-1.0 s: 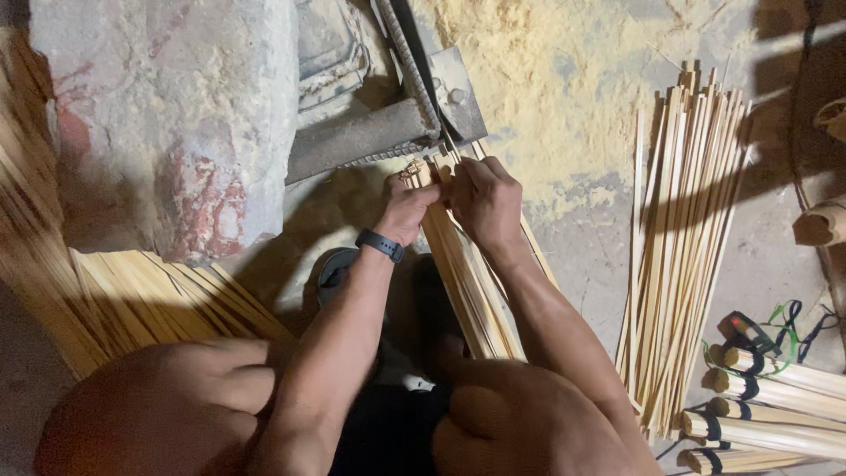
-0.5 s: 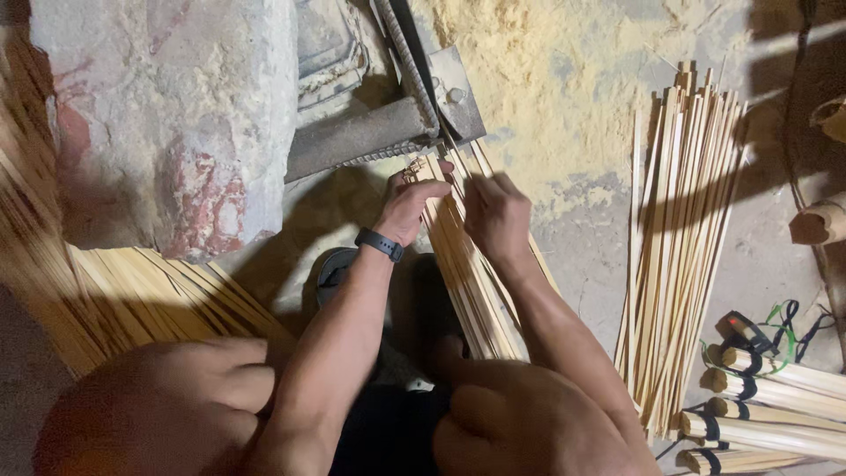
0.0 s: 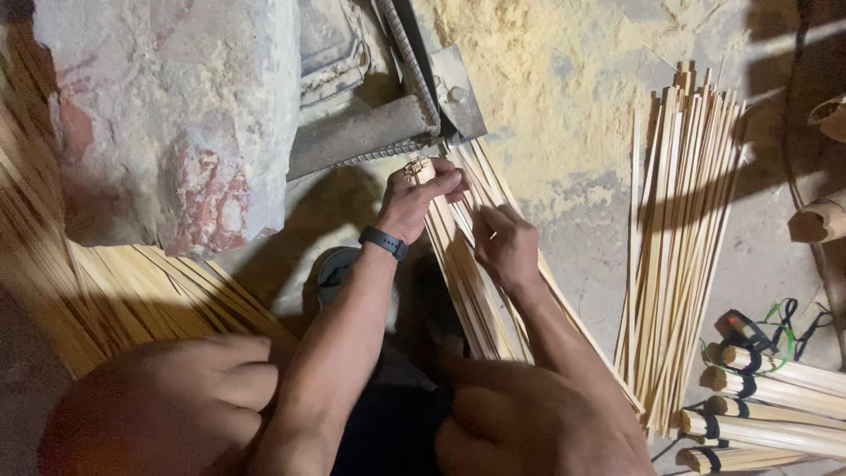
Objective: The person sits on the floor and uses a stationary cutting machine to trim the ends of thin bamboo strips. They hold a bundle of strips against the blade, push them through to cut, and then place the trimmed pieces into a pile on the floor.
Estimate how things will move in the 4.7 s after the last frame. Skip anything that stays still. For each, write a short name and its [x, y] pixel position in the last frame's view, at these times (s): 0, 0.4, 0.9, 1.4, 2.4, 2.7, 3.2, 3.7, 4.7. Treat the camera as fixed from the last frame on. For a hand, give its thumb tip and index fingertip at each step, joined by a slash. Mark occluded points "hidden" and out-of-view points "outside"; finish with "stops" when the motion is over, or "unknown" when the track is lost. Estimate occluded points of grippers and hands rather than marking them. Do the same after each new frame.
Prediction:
single thin bamboo strip: hidden hidden [496, 273] [500, 233] hidden hidden hidden hidden hidden
left hand: [450, 178]/[450, 170] [447, 186]/[445, 173] [448, 186]/[447, 172] [439, 173]/[445, 171] [441, 187]/[440, 175] [449, 181]/[449, 173] [451, 187]/[422, 173] [444, 181]/[427, 176] [448, 190]/[450, 176]
right hand: [477, 212]/[475, 209] [482, 190]/[476, 184] [477, 223]/[474, 223] [482, 203]/[481, 198] [465, 178]/[461, 172] [483, 224]/[482, 210] [488, 209]/[489, 198] [468, 177]/[464, 175] [474, 192]/[475, 201]

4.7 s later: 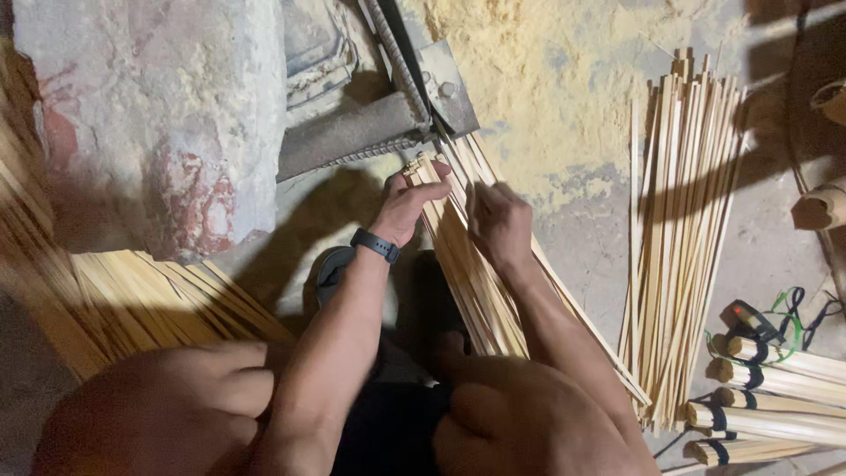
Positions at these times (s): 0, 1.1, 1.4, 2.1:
right hand: [470, 187]/[472, 196] [456, 168]/[453, 166] [488, 224]/[489, 211] [473, 220]/[473, 209]

